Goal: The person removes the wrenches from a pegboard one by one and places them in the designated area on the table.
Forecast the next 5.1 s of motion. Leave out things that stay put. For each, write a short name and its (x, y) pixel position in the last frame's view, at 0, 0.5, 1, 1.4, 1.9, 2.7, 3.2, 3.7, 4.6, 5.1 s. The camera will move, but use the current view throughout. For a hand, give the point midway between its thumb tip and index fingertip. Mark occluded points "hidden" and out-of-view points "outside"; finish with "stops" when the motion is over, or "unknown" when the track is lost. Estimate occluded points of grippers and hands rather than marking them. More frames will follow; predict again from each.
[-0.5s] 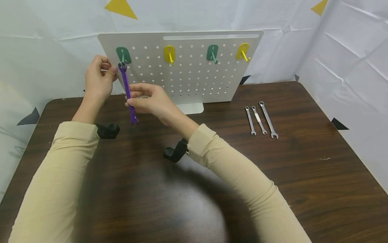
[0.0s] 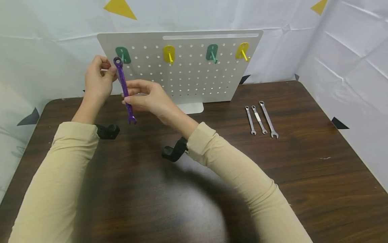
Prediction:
purple wrench: (125, 90) (138, 93) (161, 97) (179, 105) (200, 108) (231, 108) (250, 108) (267, 110) (277, 116) (278, 118)
right hand: (129, 94) (140, 95) (163, 101) (179, 106) (200, 110) (231, 110) (247, 108) (263, 109) (275, 117) (275, 119)

